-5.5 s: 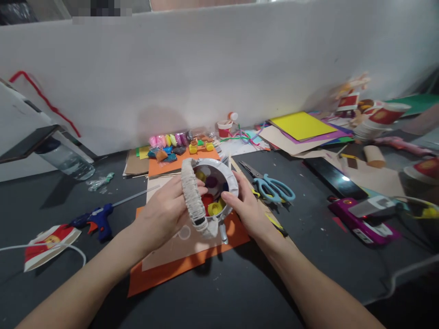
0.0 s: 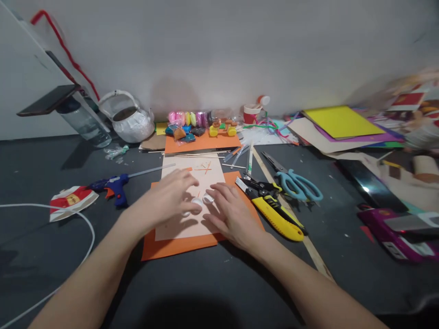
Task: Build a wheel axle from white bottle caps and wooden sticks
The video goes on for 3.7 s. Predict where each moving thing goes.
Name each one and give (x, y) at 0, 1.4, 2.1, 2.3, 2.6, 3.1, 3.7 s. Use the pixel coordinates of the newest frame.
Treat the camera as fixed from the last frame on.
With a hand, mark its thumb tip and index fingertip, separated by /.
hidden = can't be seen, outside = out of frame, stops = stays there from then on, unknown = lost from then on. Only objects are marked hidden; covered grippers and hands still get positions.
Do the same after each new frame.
white bottle cap: (195, 207) (148, 190) (160, 202) (162, 208) (159, 205) (129, 188) hidden
white bottle cap: (208, 198) (192, 207) (204, 211) hidden hidden hidden (211, 202)
left hand: (201, 204)/(201, 190) (157, 190)/(158, 183) (170, 201)/(167, 202) (176, 207)/(170, 211) (173, 204)/(167, 208) (145, 183)/(138, 181) (117, 202)/(109, 202)
right hand: (206, 214)/(205, 196) (192, 212)/(188, 201) (200, 216)/(196, 204) (196, 205)/(191, 205) (197, 198)/(191, 197) (186, 197)/(183, 199) (154, 211)/(153, 213)

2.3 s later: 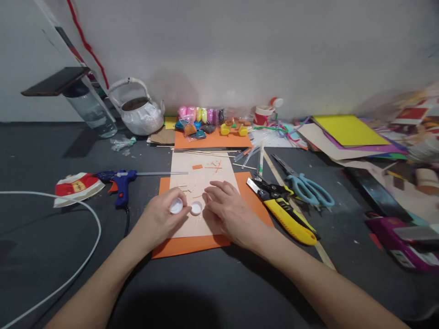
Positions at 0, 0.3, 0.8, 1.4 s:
white bottle cap: (176, 206) (173, 203) (143, 182) hidden
left hand: (190, 206)/(184, 209) (187, 202)/(181, 206) (160, 178)/(153, 176) (125, 196)/(116, 196)
right hand: (210, 205)/(203, 203) (211, 197)/(204, 196) (200, 196)/(196, 197) (168, 209)/(166, 210)

